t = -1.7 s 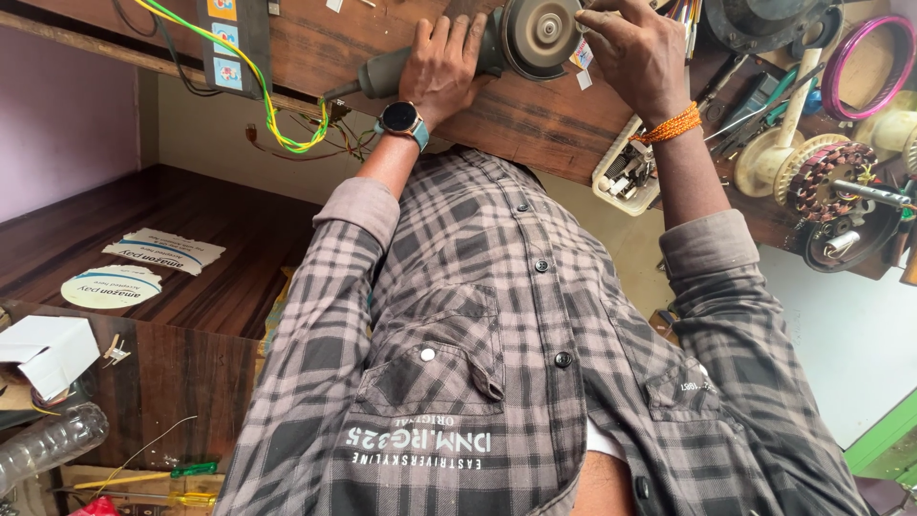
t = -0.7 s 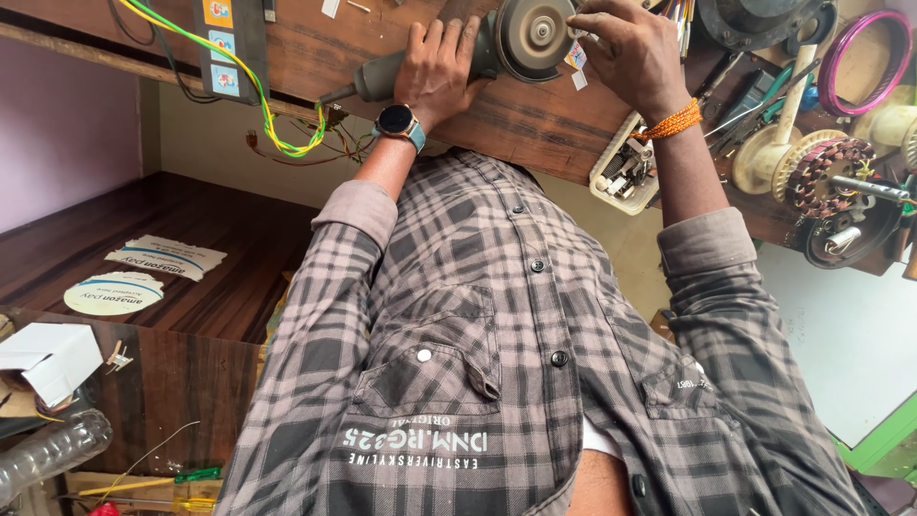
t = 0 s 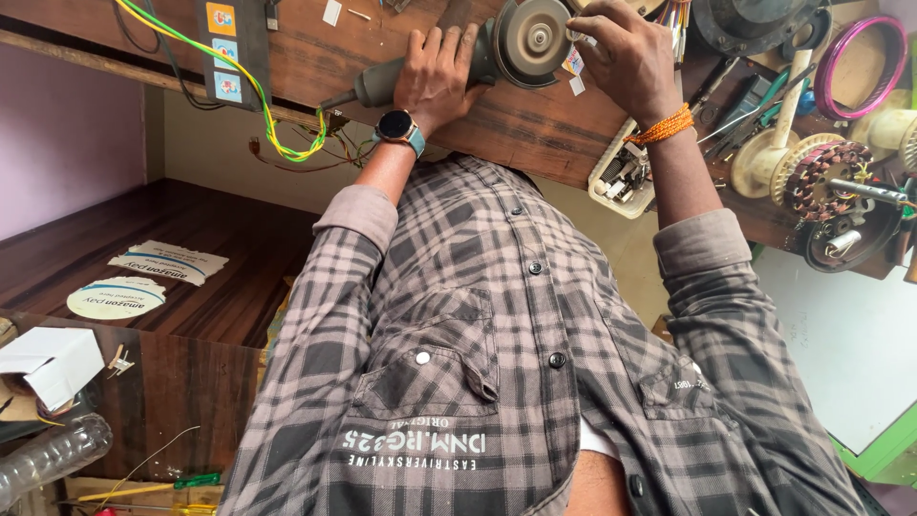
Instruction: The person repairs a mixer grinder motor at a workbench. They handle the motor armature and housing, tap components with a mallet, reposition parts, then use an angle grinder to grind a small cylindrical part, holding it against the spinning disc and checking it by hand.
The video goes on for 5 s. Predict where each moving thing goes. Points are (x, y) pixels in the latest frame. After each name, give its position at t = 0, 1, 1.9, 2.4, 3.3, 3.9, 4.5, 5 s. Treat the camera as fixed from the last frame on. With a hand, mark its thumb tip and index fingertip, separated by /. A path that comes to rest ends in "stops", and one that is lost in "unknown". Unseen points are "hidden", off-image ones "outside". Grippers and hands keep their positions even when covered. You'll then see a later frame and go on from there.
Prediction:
dark green angle grinder: (468, 60) (471, 61) (459, 60) (446, 59) (462, 60) stops
small white cylindrical bushing: (575, 33) (584, 35) (637, 59) (596, 78) (610, 58) (576, 35) stops
left hand: (489, 83)/(470, 16) (492, 85)/(474, 17) (476, 89)/(460, 22) (466, 87)/(451, 20) (481, 87)/(456, 23) (483, 84)/(465, 18) (474, 82)/(468, 14) (475, 84)/(468, 17)
right hand: (578, 44)/(576, 30) (575, 40)/(587, 22) (651, 68)/(627, 47) (606, 82)/(609, 61) (608, 70)/(620, 46) (575, 44)/(575, 18) (571, 44)/(572, 23) (570, 47)/(566, 30)

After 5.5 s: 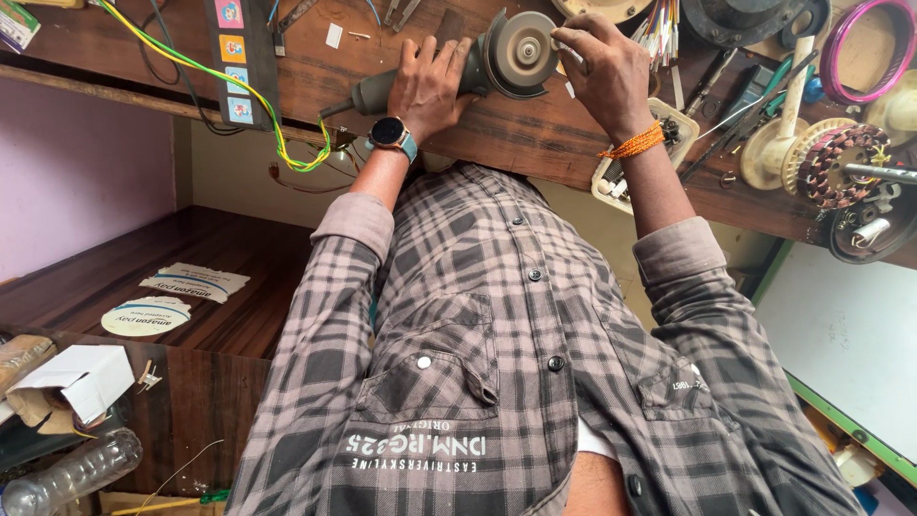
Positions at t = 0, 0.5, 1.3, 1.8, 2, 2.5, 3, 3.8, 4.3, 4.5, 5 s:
right hand: (562, 52)/(556, 35) (567, 47)/(564, 37) (564, 47)/(576, 28) (568, 43)/(575, 25) (572, 44)/(570, 27) (576, 45)/(566, 35) (574, 48)/(569, 36) (578, 46)/(567, 37) (580, 42)/(571, 33) (578, 47)/(575, 33) (574, 54)/(579, 39)

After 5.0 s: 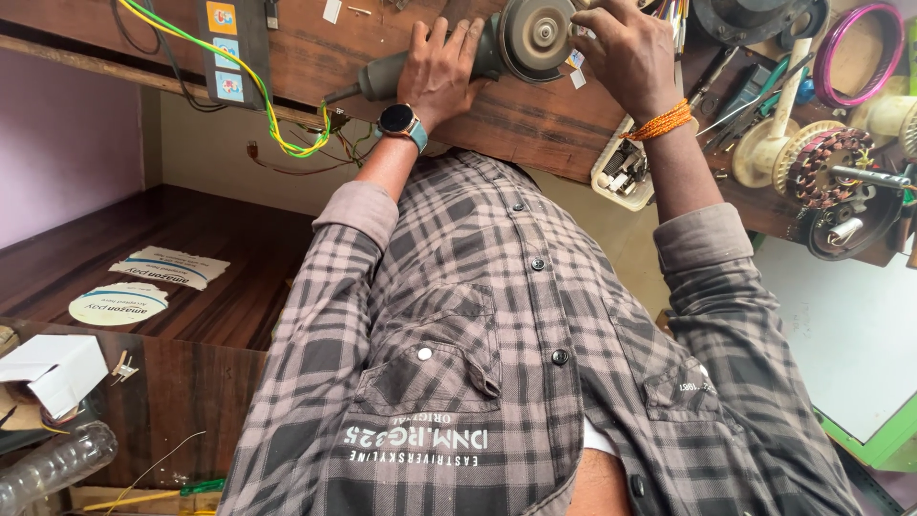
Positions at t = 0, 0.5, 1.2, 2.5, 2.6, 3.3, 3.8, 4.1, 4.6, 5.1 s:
dark green angle grinder: (474, 54) (472, 55) (448, 51) (439, 53) (439, 52) (439, 49) (440, 51) (438, 51) (438, 51) (448, 60)
small white cylindrical bushing: (580, 29) (575, 36) (642, 59) (598, 90) (593, 90) (600, 93) (594, 94) (596, 93) (618, 96) (604, 106)
left hand: (487, 78)/(476, 11) (485, 79)/(474, 11) (464, 81)/(457, 15) (458, 83)/(446, 15) (459, 82)/(446, 15) (460, 83)/(445, 13) (461, 82)/(446, 16) (460, 82)/(445, 16) (460, 82)/(443, 12) (473, 83)/(453, 19)
right hand: (577, 40)/(583, 24) (593, 37)/(579, 27) (667, 68)/(649, 49) (625, 94)/(601, 99) (617, 93)/(597, 94) (601, 104)/(608, 77) (586, 105)/(608, 76) (590, 104)/(611, 76) (637, 105)/(610, 82) (620, 114)/(603, 93)

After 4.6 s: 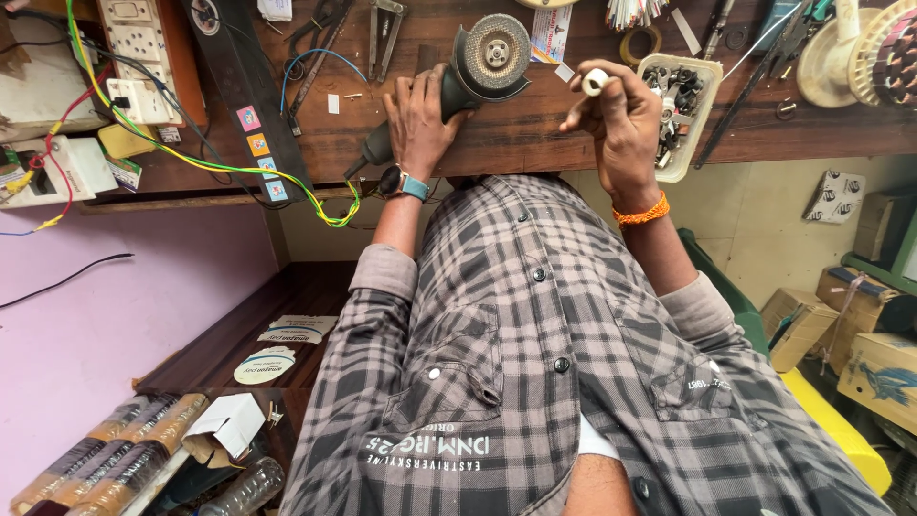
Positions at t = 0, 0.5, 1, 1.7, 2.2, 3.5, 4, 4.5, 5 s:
dark green angle grinder: (443, 96) (453, 100) (466, 94) (468, 93) stops
small white cylindrical bushing: (595, 82) (589, 94) (576, 51) (552, 53) (552, 51) (515, 34) (506, 66) (544, 73) (551, 36)
left hand: (472, 114)/(436, 63) (484, 109)/(445, 65) (492, 110)/(454, 64) (491, 111)/(460, 60) stops
right hand: (614, 84)/(584, 70) (605, 96)/(586, 81) (571, 62)/(576, 33) (550, 65)/(553, 37) (551, 64)/(554, 35) (523, 40)/(521, 22) (510, 73)/(507, 57) (546, 79)/(546, 61) (553, 44)/(551, 26)

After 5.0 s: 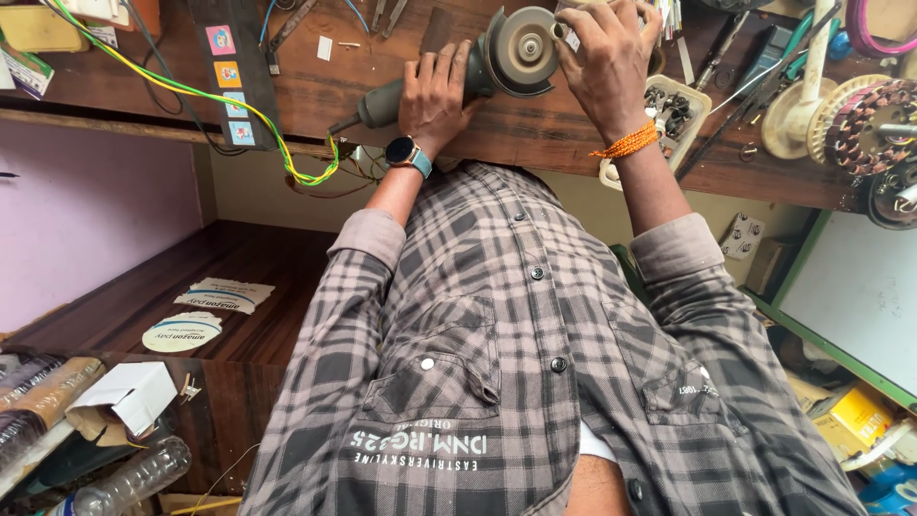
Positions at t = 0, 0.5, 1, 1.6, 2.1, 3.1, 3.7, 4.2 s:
small white cylindrical bushing: (562, 32) (519, 24) (533, 75) (522, 22) (574, 49) (591, 68) (559, 102) (517, 77)
left hand: (484, 100)/(460, 38) (484, 99)/(463, 36) (487, 98)/(465, 37) (485, 100)/(464, 39) (482, 100)/(464, 41) (466, 94)/(460, 57) (549, 121)/(557, 74) (496, 75)/(524, 79)
right hand: (561, 41)/(565, 22) (523, 32)/(524, 16) (533, 80)/(535, 64) (525, 34)/(528, 16) (579, 62)/(584, 41) (605, 75)/(590, 54) (591, 93)/(555, 102) (578, 100)/(557, 100)

